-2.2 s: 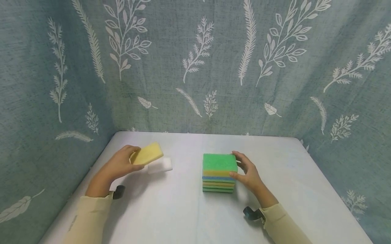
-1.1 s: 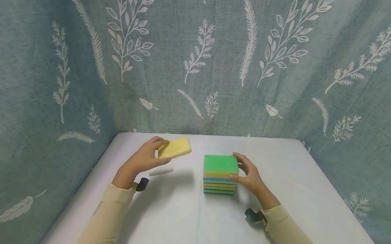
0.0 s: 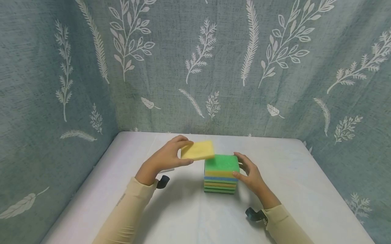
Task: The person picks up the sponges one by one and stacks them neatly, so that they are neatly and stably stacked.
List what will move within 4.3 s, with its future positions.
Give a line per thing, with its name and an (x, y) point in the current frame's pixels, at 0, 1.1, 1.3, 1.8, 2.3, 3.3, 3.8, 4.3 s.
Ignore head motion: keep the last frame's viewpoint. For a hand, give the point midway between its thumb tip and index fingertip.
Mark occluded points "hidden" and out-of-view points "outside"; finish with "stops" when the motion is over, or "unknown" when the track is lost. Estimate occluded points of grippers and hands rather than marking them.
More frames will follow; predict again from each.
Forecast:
yellow sponge: (198, 150) (214, 154) (216, 154) (222, 156) (224, 160) stops
left hand: (188, 152) (203, 154) (205, 155) (211, 156) (213, 159) (207, 158) stops

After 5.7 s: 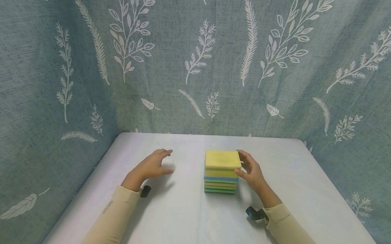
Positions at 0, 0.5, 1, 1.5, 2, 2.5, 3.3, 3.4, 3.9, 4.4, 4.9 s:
white sponge: (167, 165) (167, 165) (163, 165) (163, 166) (165, 163) (171, 159) (183, 149) (184, 148) (193, 146) (205, 148) (211, 151)
left hand: (168, 160) (157, 162) (154, 165) (154, 166) (155, 164) (161, 159) (173, 150) (174, 149) (182, 147) (192, 150) (198, 151)

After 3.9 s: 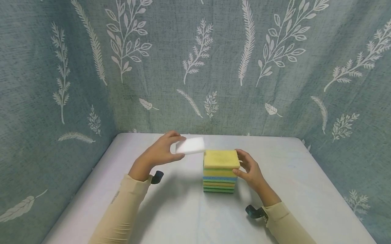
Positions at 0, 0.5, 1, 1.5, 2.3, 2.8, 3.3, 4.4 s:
white sponge: (191, 146) (201, 148) (207, 150) (215, 152) (220, 157) stops
left hand: (180, 147) (190, 149) (196, 151) (204, 153) (209, 157) stops

